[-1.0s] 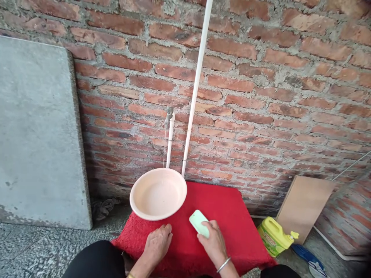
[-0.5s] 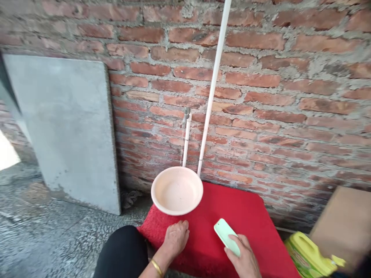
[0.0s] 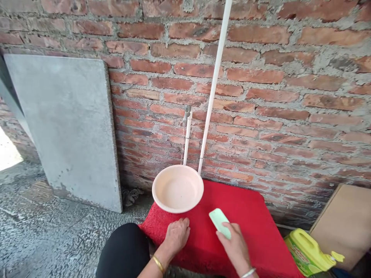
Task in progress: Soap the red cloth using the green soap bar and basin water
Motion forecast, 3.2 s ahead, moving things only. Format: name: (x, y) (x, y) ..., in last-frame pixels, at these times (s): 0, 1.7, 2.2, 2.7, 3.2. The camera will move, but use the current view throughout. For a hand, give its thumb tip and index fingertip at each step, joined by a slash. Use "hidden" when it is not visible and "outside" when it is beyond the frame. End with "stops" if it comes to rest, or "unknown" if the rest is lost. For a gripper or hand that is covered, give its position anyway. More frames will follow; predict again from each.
green soap bar: (221, 222) hidden hidden hidden (259, 227)
left hand: (186, 228)/(187, 228) (182, 201)/(179, 193) (181, 192)/(178, 188) (194, 188)/(195, 185) (197, 228)/(199, 213)

